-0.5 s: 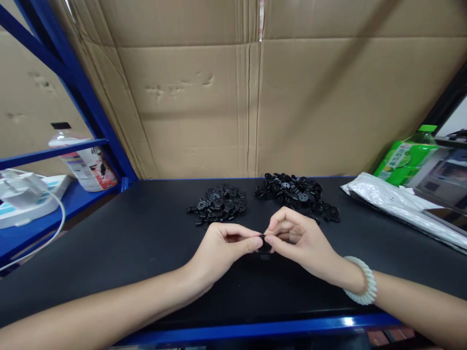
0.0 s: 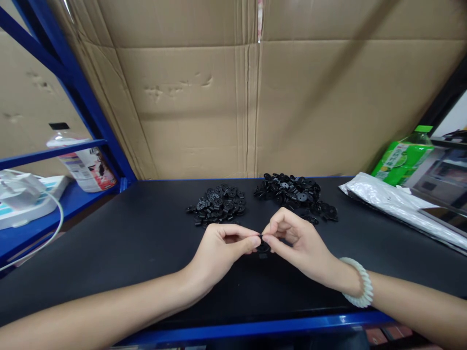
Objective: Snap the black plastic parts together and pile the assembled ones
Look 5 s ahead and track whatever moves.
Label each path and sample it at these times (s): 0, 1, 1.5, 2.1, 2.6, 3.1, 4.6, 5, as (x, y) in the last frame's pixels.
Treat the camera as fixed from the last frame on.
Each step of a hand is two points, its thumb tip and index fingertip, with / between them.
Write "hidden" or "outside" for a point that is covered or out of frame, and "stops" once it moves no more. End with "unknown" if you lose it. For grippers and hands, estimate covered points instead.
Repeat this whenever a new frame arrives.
black plastic part: (263, 246) (216, 196) hidden hidden hidden hidden hidden hidden
black plastic part: hidden hidden (316, 215) (262, 234) (262, 241) (261, 240) (260, 238) (212, 198)
left hand: (262, 241)/(263, 240) (219, 191)/(221, 190) (249, 234)/(260, 225) (267, 248)/(267, 231) (263, 239)/(267, 232) (261, 239)/(264, 234) (255, 232)/(255, 229) (221, 197)/(225, 191)
right hand: (266, 238)/(272, 237) (273, 216)/(269, 226) (319, 216)/(320, 217) (275, 232)/(262, 236) (265, 237)/(266, 244) (264, 236)/(262, 242) (265, 233)/(258, 234) (332, 168)/(325, 166)

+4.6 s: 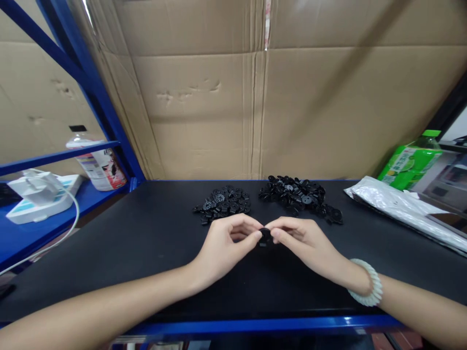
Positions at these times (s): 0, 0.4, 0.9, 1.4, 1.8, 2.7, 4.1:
black plastic part: (266, 237) (219, 198) hidden hidden hidden hidden hidden
black plastic part: (334, 215) (334, 215) (335, 211) (265, 240) (267, 247) (241, 219) hidden
left hand: (261, 232)/(261, 229) (228, 197)/(231, 192) (258, 234)/(268, 229) (271, 249)/(268, 231) (267, 245)/(269, 234) (245, 216)/(248, 213) (263, 244)/(270, 238)
right hand: (271, 232)/(263, 234) (337, 171)/(330, 168) (341, 204)/(347, 211) (276, 238)/(276, 245) (270, 242)/(279, 253) (276, 229)/(274, 239) (301, 193)/(299, 196)

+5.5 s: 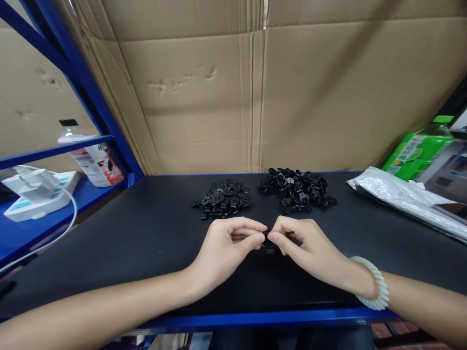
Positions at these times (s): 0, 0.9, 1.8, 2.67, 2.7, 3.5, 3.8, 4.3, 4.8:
black plastic part: (267, 239) (230, 197) hidden hidden hidden hidden hidden hidden hidden
black plastic part: hidden hidden (285, 204) (270, 242) (270, 242) (268, 237) (224, 192) hidden hidden
black plastic part: hidden hidden hidden hidden hidden hidden hidden (303, 197) (290, 206)
left hand: (266, 238)/(268, 231) (232, 195)/(235, 193) (259, 237)/(271, 232) (275, 245)/(270, 245) (275, 243)/(270, 245) (268, 232)/(270, 233) (228, 191)/(229, 192) (244, 214)/(250, 209) (264, 233)/(265, 216)
right hand: (269, 234)/(277, 249) (285, 207)/(276, 220) (292, 207)/(288, 209) (268, 237)/(276, 241) (269, 235)/(275, 238) (270, 230)/(275, 240) (274, 224)/(266, 228) (307, 196)/(307, 198) (289, 207)/(291, 210)

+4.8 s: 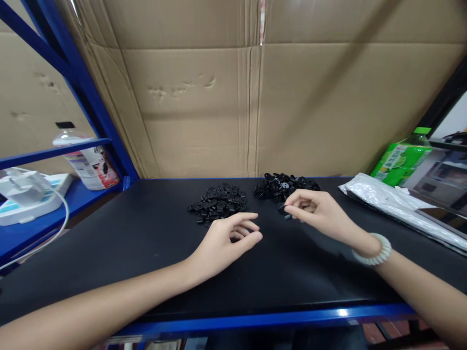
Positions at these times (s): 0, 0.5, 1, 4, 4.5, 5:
smartphone: (447, 218) (447, 218) (447, 218) (447, 218) (464, 225) outside
black plastic part: (285, 210) (262, 236) (261, 245) hidden hidden hidden
left hand: (260, 236)/(261, 220) (262, 235)/(260, 230) (262, 234)/(260, 240) (229, 198)/(233, 191) (232, 202)/(236, 194) (234, 202)/(238, 195)
right hand: (284, 211)/(286, 214) (264, 239)/(269, 239) (261, 239)/(266, 246) unknown

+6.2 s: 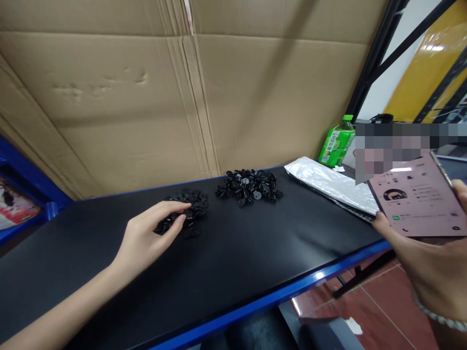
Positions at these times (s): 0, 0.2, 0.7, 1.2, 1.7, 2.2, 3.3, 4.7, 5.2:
smartphone: (412, 193) (411, 194) (362, 192) (344, 192) (322, 196) stops
black plastic part: hidden hidden hidden hidden (245, 195) (212, 237) (212, 249) hidden hidden
left hand: (186, 218)/(189, 209) (186, 219)/(189, 210) (186, 220)/(191, 211) (184, 222)/(192, 214) (209, 262)/(225, 252) (208, 238)/(213, 242) (210, 244)/(212, 249) (204, 246)/(216, 234) (204, 249)/(218, 237)

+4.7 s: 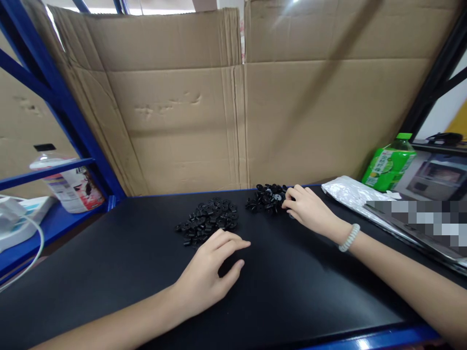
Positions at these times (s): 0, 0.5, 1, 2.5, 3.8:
black plastic part: hidden hidden (312, 205) (256, 271) (210, 216)
left hand: (239, 259)/(253, 248) (240, 262)/(255, 252) (243, 266)/(258, 255) (255, 269)/(254, 279) (213, 219)/(218, 209)
right hand: (288, 208)/(285, 210) (315, 195)/(312, 197) (316, 201)/(317, 206) (250, 264)/(259, 263) (290, 222)/(280, 219)

